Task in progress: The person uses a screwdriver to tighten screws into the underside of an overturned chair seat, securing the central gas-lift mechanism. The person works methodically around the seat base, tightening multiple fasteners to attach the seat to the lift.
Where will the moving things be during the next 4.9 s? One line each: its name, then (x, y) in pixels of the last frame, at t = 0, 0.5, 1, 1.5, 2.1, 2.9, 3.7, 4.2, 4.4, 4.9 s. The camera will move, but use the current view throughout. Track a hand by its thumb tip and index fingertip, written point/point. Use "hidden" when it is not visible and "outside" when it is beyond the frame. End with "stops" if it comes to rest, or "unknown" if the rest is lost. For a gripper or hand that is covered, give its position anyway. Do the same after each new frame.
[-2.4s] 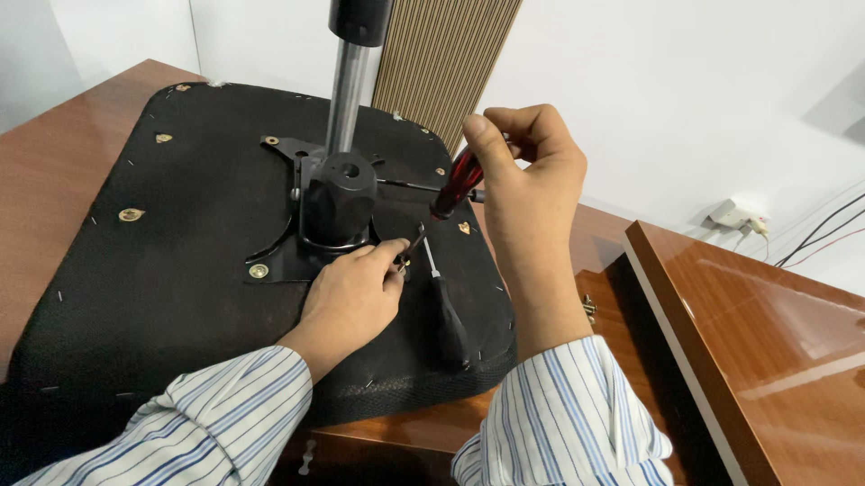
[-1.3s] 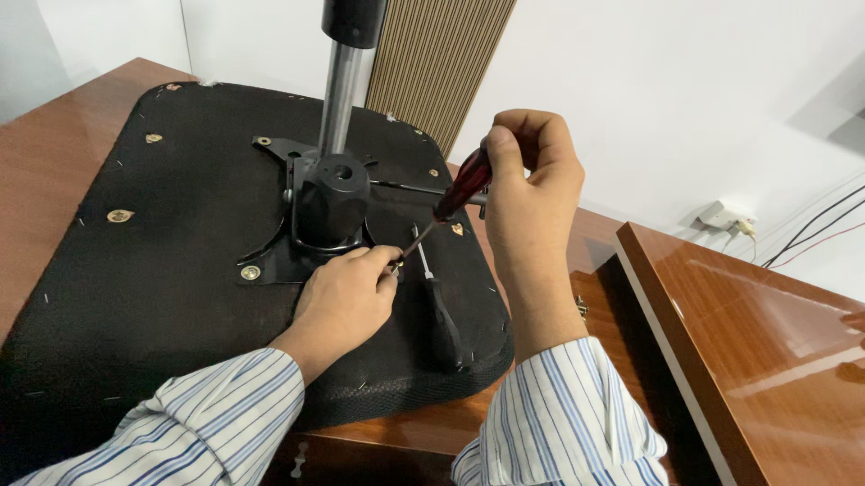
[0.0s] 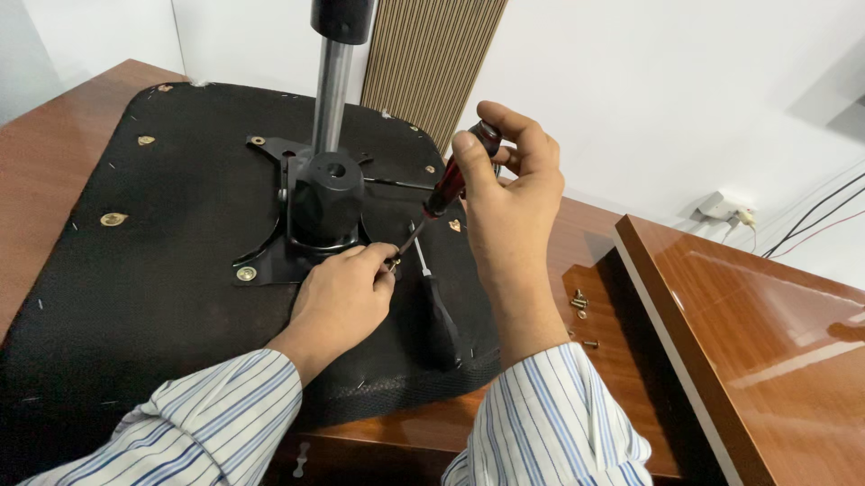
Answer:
right hand: (462, 140)/(478, 115) (464, 137)/(481, 125) (459, 134)/(474, 123) (482, 130)/(478, 120) (474, 124)/(468, 124) (480, 135)/(482, 122) (481, 125)/(482, 120) (478, 134)/(476, 111) (463, 135)/(478, 124) (477, 142)/(478, 131)

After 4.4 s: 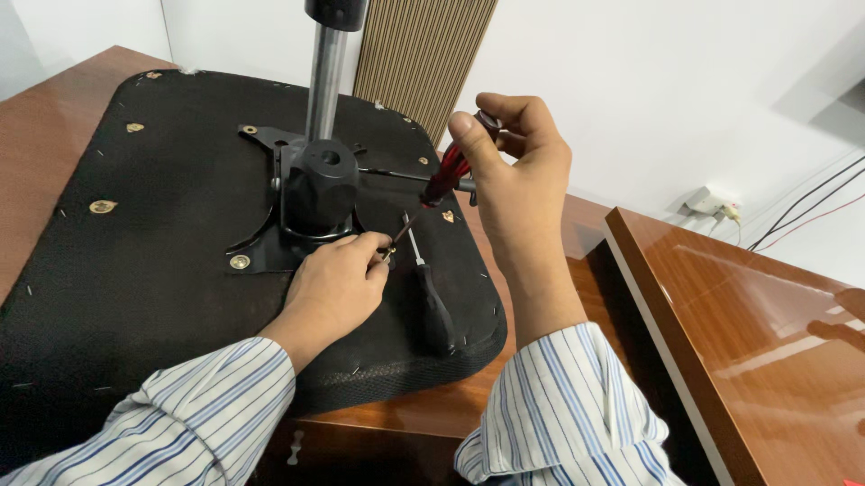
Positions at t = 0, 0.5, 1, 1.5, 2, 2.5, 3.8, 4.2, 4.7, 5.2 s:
red-handled screwdriver: (438, 188) (440, 188) (435, 183) (421, 180) (430, 173) (439, 176) (436, 180) (426, 185) (439, 187) (449, 214)
left hand: (381, 265)/(386, 246) (379, 263)/(387, 244) (425, 228)/(418, 201) (434, 205)/(424, 177) (448, 199)/(430, 173) (447, 201)/(442, 177) (443, 209)/(438, 185) (446, 210)/(421, 192) (442, 213)/(428, 194) (430, 241)/(427, 233)
right hand: (458, 120)/(473, 109) (472, 126)/(473, 116) (468, 122)/(467, 105) (446, 114)/(434, 96) (445, 114)/(449, 104) (461, 118)/(479, 106) (440, 123)/(458, 101) (432, 114)/(435, 95) (454, 132)/(458, 105) (465, 145)/(476, 151)

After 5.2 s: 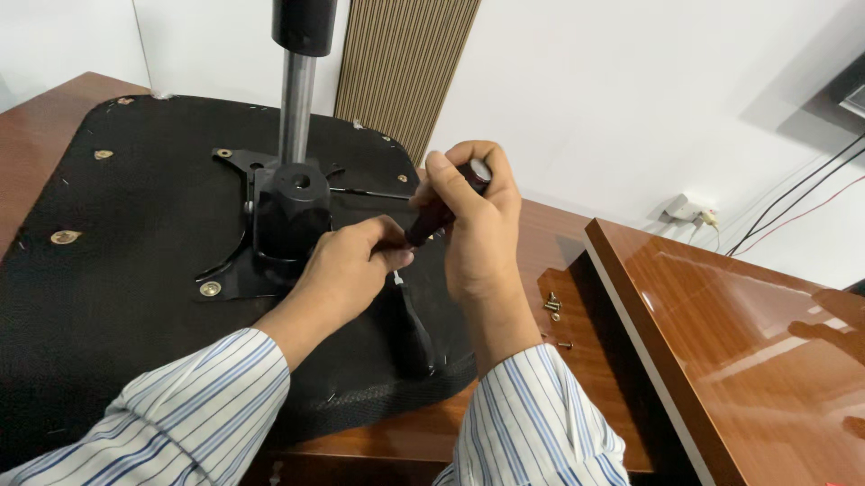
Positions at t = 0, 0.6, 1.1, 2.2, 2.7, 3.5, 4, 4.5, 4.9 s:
red-handled screwdriver: (426, 224) (399, 206) (405, 207) (454, 285) (444, 307) (430, 337) (428, 328) (493, 348) (509, 384)
brass screw: hidden hidden hidden (372, 271) (354, 273) (367, 260) (377, 252) (448, 289) (492, 312)
left hand: (408, 251)/(406, 244) (388, 262)/(379, 251) (378, 276)/(374, 266) (365, 279)/(364, 260) (346, 281)/(348, 272) (339, 275)/(361, 253) (346, 266)/(368, 244) (432, 279)/(444, 260) (423, 287)/(437, 276)
right hand: (436, 157)/(448, 162) (405, 166)/(422, 104) (415, 161)/(437, 112) (443, 197)/(453, 193) (354, 272)/(368, 262) (364, 268)/(372, 261) (374, 260)/(377, 249) (475, 267)/(483, 269) (502, 314)/(504, 308)

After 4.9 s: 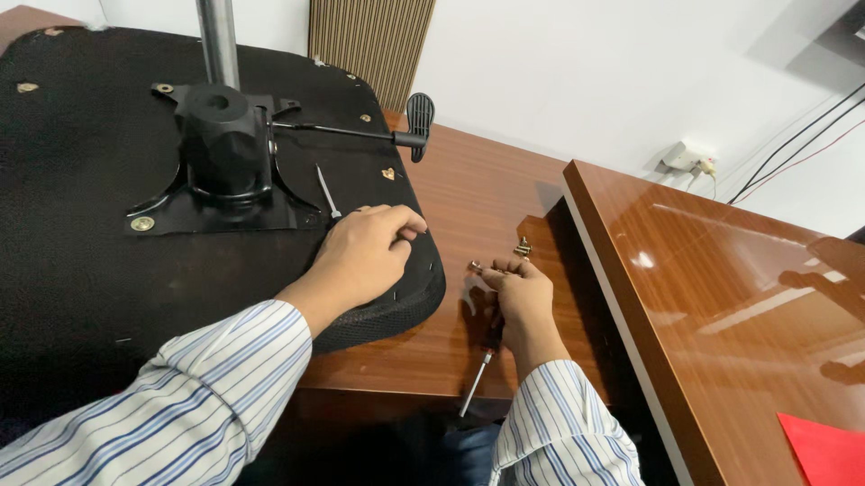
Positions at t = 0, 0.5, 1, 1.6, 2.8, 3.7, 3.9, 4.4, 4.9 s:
red-handled screwdriver: (493, 337) (390, 310) (198, 299) (105, 190) outside (20, 144) (24, 144) (53, 152) (268, 183)
brass screw: (476, 267) (461, 271) (435, 277) stops
brass screw: (142, 224) (142, 224) (142, 224) (142, 224) (142, 224) (181, 246) (188, 246) (200, 242) (210, 238)
left hand: (403, 241)/(417, 230) (353, 236)/(357, 209) (15, 230)/outside (134, 246)/(92, 204) (192, 249)/(205, 241) (194, 250)/(201, 239) (197, 250)/(199, 242) (205, 238)/(201, 243) (207, 235)/(205, 215)
right hand: (486, 270)/(489, 264) (406, 180)/(400, 180) (300, 206)/(303, 187) (310, 121)/(325, 119) (222, 98)/(224, 100) (159, 112)/(156, 81) (154, 111)/(150, 79) (69, 89)/(151, 62) (446, 163)/(433, 182)

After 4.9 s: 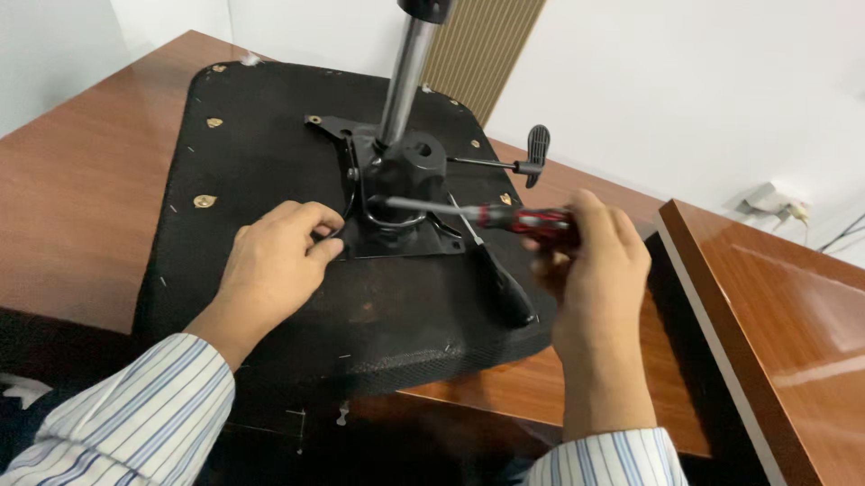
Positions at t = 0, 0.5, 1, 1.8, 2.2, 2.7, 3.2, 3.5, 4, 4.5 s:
red-handled screwdriver: (503, 217) (521, 255) (493, 276) stops
black-handled screwdriver: (491, 265) (491, 265) (489, 273) (537, 311) (400, 223) (364, 191) (360, 187) (361, 182) (355, 182) (348, 161)
left hand: (339, 244)/(336, 226) (337, 245)/(339, 231) (335, 242)/(340, 228) (403, 244)/(401, 240) (338, 229)/(342, 224) (300, 226)/(321, 221) (308, 236)/(327, 236) (307, 237)/(325, 234) (308, 235)/(324, 234) (313, 241)/(317, 239)
right hand: (586, 198)/(566, 215) (514, 266)/(523, 263) (473, 294)/(500, 264) (528, 232)/(531, 208) (412, 196)/(454, 144) (392, 136)/(432, 106) (366, 131)/(420, 107) (359, 115)/(419, 104) (353, 107)/(418, 109) (329, 86)/(396, 14)

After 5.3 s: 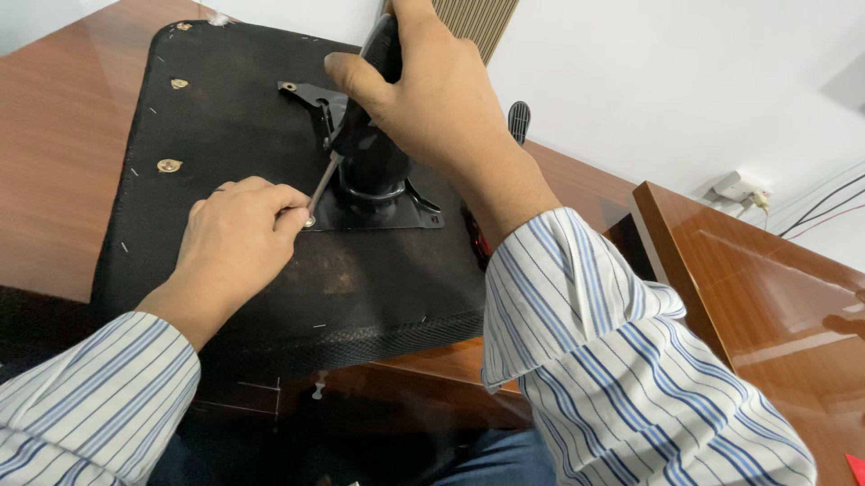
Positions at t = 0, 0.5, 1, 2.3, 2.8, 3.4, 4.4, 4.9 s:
black-handled screwdriver: (351, 130) (330, 128) (331, 128) (337, 130) (337, 127) (334, 128) (321, 130) (328, 128)
left hand: (302, 212)/(300, 215) (309, 215)/(298, 213) (309, 220)/(299, 215) (316, 220)/(298, 217) (299, 217)/(307, 199) (293, 214)/(307, 212) (293, 217)/(307, 218) (292, 213)/(309, 209)
right hand: (337, 63)/(379, 12) (303, 70)/(351, 4) (301, 69)/outside (316, 81)/(340, 47) (327, 60)/(351, 5) (289, 69)/outside (287, 88)/(296, 32) (331, 98)/(308, 39)

